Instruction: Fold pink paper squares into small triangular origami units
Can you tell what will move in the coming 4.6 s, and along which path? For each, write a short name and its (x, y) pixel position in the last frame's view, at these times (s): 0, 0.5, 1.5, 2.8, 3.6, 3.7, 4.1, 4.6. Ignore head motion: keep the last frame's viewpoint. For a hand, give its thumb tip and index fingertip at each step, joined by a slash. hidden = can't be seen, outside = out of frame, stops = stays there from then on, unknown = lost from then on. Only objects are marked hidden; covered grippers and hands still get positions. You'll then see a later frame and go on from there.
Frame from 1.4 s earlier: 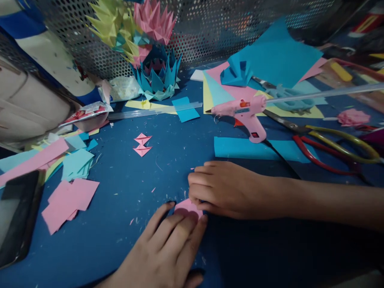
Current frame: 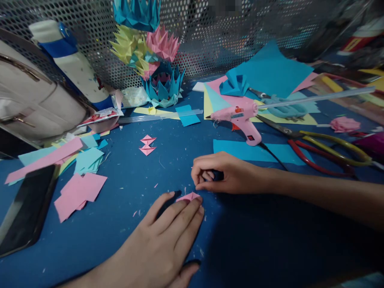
folded pink paper square: (190, 199) (190, 200) (193, 212) (193, 205) (194, 214) stops
left hand: (204, 261)/(206, 213) (203, 276)/(204, 216) (202, 277)/(201, 214) (198, 264)/(200, 212) (191, 201)/(187, 204) (192, 201)/(188, 204) (191, 201)/(189, 206) (197, 227)/(197, 207)
right hand: (196, 189)/(198, 188) (199, 197)/(196, 196) (193, 199)/(195, 198) (196, 192)/(190, 191) (206, 216)/(204, 207) (206, 216)/(205, 206) (205, 214)/(204, 207) (207, 212)/(201, 206)

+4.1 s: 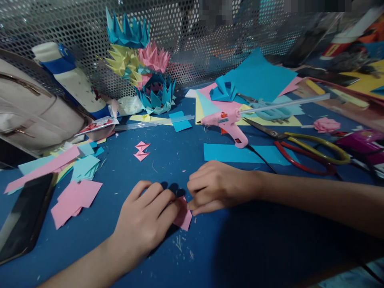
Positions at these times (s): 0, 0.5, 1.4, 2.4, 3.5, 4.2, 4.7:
folded pink paper square: (184, 215) (184, 213) (184, 208) (178, 205) (174, 204) (178, 202) (178, 202)
left hand: (178, 202)/(178, 207) (184, 227)/(186, 208) (188, 242)/(187, 212) (179, 233)/(191, 217) (188, 268)/(190, 226) (181, 253)/(191, 224) (192, 264)/(194, 218)
right hand: (193, 215)/(193, 209) (193, 212)/(190, 208) (194, 208)/(194, 203) (183, 193)/(182, 199) (181, 198)/(193, 198) (184, 190)/(179, 193) (184, 193)/(184, 195)

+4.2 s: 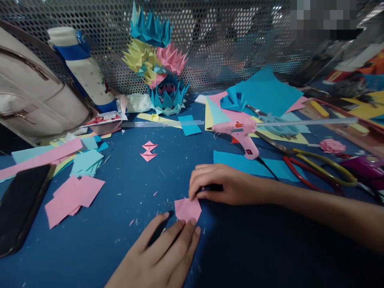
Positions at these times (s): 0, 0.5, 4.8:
left hand: (190, 267)/(201, 235) (203, 281)/(203, 229) (189, 285)/(199, 253)
right hand: (196, 199)/(190, 201) (195, 202)/(194, 203) (195, 207)/(192, 202)

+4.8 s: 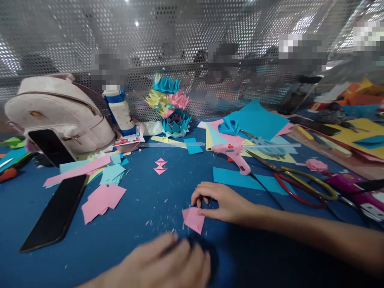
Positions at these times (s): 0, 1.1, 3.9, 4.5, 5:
left hand: (193, 262)/(200, 239) (182, 235)/(190, 223) unknown
right hand: (198, 211)/(195, 207) (198, 205)/(198, 206) (202, 205)/(205, 208) (203, 205)/(206, 208) (197, 208)/(201, 206)

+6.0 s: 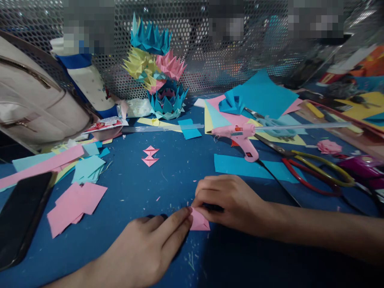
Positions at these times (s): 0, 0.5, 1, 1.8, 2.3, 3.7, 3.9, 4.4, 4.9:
left hand: (175, 236)/(191, 218) (173, 235)/(189, 218) (173, 238)/(189, 219) (172, 235)/(189, 219) (175, 233)/(190, 220) (183, 264)/(206, 235) (179, 263)/(206, 235) (172, 259)/(203, 231) (174, 256)/(205, 229)
right hand: (197, 205)/(198, 207) (200, 215)/(202, 212) (216, 211)/(220, 215) (203, 212)/(204, 207) (210, 219)/(207, 217) (207, 219)/(221, 221) (206, 211)/(217, 216) (204, 216)/(197, 213) (202, 223)/(204, 219)

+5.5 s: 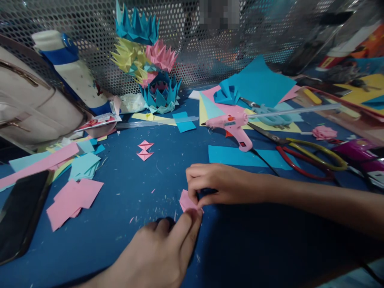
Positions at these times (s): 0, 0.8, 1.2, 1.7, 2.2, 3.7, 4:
left hand: (173, 241)/(200, 213) (179, 233)/(198, 214) (179, 233)/(198, 215) (178, 234)/(199, 215) (181, 239)/(198, 218) (164, 256)/(193, 234) (155, 235)/(184, 213)
right hand: (194, 207)/(196, 205) (208, 203)/(201, 202) (207, 199)/(197, 198) (209, 210)/(204, 207) (212, 216)/(209, 215) (190, 195)/(193, 196) (192, 196)/(200, 202)

